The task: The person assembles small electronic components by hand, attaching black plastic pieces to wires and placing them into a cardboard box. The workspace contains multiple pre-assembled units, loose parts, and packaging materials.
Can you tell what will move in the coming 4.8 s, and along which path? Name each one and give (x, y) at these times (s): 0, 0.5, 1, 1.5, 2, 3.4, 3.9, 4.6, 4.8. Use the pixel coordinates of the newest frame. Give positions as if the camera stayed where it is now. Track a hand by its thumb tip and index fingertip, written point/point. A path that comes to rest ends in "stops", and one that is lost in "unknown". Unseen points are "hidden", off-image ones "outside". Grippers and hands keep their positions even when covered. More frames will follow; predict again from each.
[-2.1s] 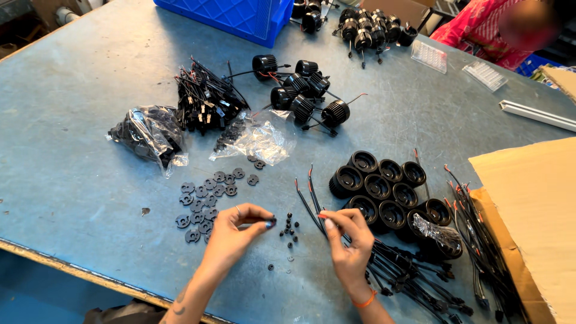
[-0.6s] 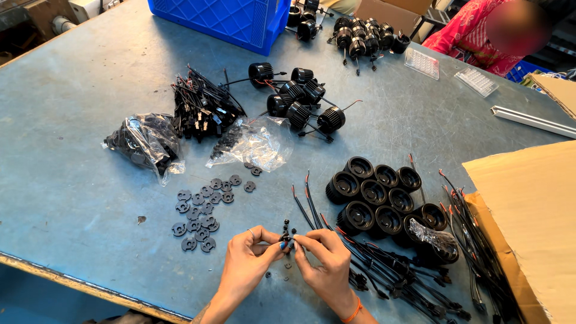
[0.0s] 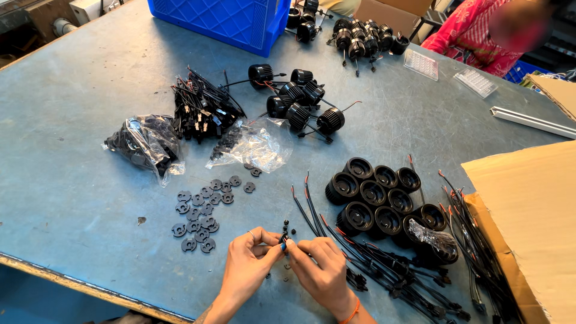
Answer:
black cable with red wire tips: (324, 262) (324, 261) (324, 257) (325, 256) (322, 251) (321, 259) (313, 251) (308, 249) (295, 238)
left hand: (281, 244)/(276, 247) (283, 248)/(278, 249) (283, 246)/(281, 243) (284, 241)/(283, 241) (273, 232)/(277, 227) (277, 244)/(281, 234) (279, 236)/(285, 228) (268, 220)/(273, 222) (239, 203)/(244, 205)
right hand: (292, 254)/(289, 240) (296, 247)/(295, 238) (298, 248)/(291, 235) (298, 244)/(307, 233) (294, 240)/(294, 235) (299, 249)/(299, 244) (289, 255)/(296, 225) (292, 247)/(298, 236) (292, 244)/(299, 231)

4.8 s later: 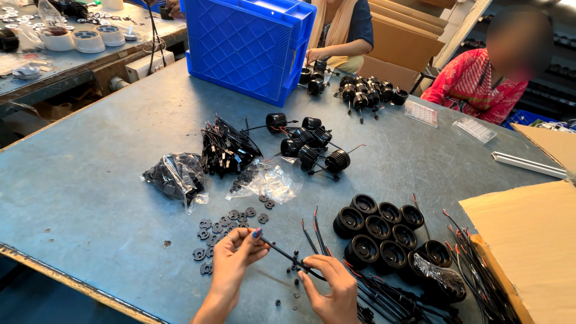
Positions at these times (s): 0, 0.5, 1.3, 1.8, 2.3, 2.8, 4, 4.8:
black cable with red wire tips: (306, 268) (308, 273) (329, 286) (327, 291) (329, 292) (333, 294) (335, 293) (330, 297)
small black rubber grommet: (278, 302) (278, 302) (282, 313) (286, 272) (291, 270) (297, 278) (299, 281) (293, 277)
left hand: (255, 233)/(260, 236) (253, 235)/(258, 236) (282, 309)/(280, 298) (278, 269)/(281, 263) (283, 270)/(282, 259) (289, 278)/(288, 266) (292, 282)/(291, 274) (282, 277)/(287, 269)
right hand: (303, 274)/(309, 261) (301, 280)/(306, 253) (310, 272)/(305, 260) (303, 280)/(302, 272) (308, 279)/(306, 275) (305, 279)/(307, 281) (304, 284)/(304, 286) (303, 283)/(303, 274)

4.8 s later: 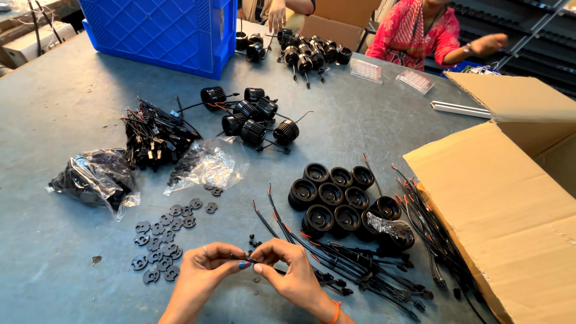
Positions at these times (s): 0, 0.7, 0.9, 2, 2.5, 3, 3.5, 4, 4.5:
black cable with red wire tips: (288, 274) (287, 270) (286, 270) (286, 271) (277, 267) (282, 265) hidden hidden hidden
small black rubber grommet: (249, 261) (252, 265) (253, 265) (256, 261) (258, 261) (270, 262) hidden hidden hidden
left hand: (238, 264)/(242, 255) (240, 263)/(242, 255) (240, 263)/(243, 254) (241, 248)/(242, 253) (214, 232)/(216, 237) (206, 231)/(211, 234) (216, 241)/(220, 237) (216, 241)/(219, 239) (222, 242)/(224, 241)
right hand: (256, 268)/(256, 259) (257, 268)/(260, 262) (257, 269)/(261, 262) (255, 266)/(259, 257) (256, 267)/(262, 260) (273, 267)/(276, 260) (354, 254)/(354, 243) (315, 263)/(319, 256) (351, 249)/(339, 240)

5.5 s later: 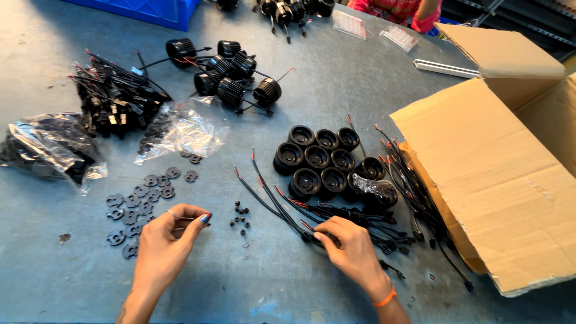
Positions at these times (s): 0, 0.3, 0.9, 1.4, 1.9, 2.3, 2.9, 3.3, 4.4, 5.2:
black cable with red wire tips: (347, 248) (316, 231) (282, 224) (264, 247) (268, 240) (276, 241) (284, 244) (283, 241) (276, 228) (298, 245)
flat black notched plastic disc: hidden hidden hidden hidden (145, 226) (191, 222) (239, 233) (243, 233) (237, 222) (245, 232)
left hand: (203, 219)/(204, 216) (203, 217)/(205, 215) (158, 213)/(167, 204) (132, 229)/(131, 221) (145, 225)/(134, 220) (187, 227)/(188, 218) (230, 233)/(235, 231) (237, 235)/(241, 237) (229, 224)/(233, 213) (234, 233)/(245, 223)
right hand: (319, 235)/(318, 227) (276, 220)/(281, 213) (278, 227)/(268, 217) (235, 247)/(236, 238) (246, 237)/(239, 226) (254, 233)/(240, 221) (252, 238)/(251, 233) (256, 232)/(252, 226) (259, 221)/(258, 215) (257, 234)/(257, 232)

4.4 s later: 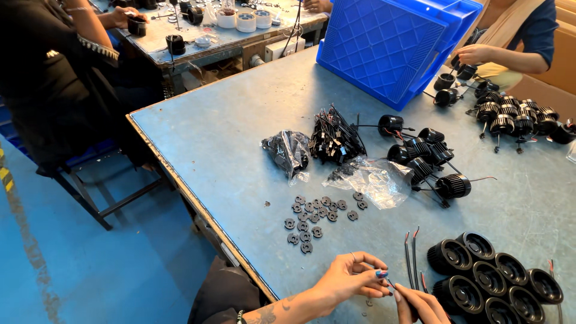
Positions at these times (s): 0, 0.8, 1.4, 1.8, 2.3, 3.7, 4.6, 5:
black cable with red wire tips: (416, 310) outside outside outside outside outside outside outside
flat black notched plastic disc: (385, 277) (388, 291) (386, 289) (384, 289) (382, 293) (387, 293) (383, 292) (390, 294)
left hand: (379, 274)/(383, 267) (379, 284)/(390, 283) (378, 291)/(384, 280) (376, 291)/(380, 279) (380, 301)/(390, 286) (382, 294)/(390, 285) (378, 299)/(386, 285) (381, 299)/(390, 288)
right hand: (397, 291)/(399, 285) (403, 301)/(403, 299) (399, 300)/(399, 297) (399, 297)/(399, 296) (395, 299)/(396, 295) (393, 300)/(404, 286) (393, 303)/(395, 301) (395, 302)/(396, 299)

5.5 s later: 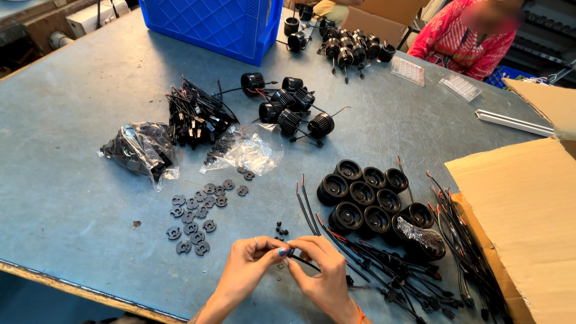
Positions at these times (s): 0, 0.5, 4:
black cable with red wire tips: (317, 268) (315, 272) (306, 234)
left hand: (280, 251)/(287, 249) (280, 245)/(285, 250) (268, 232)/(272, 222)
right hand: (288, 260)/(291, 243) (288, 262)/(290, 246) (290, 234)/(288, 231)

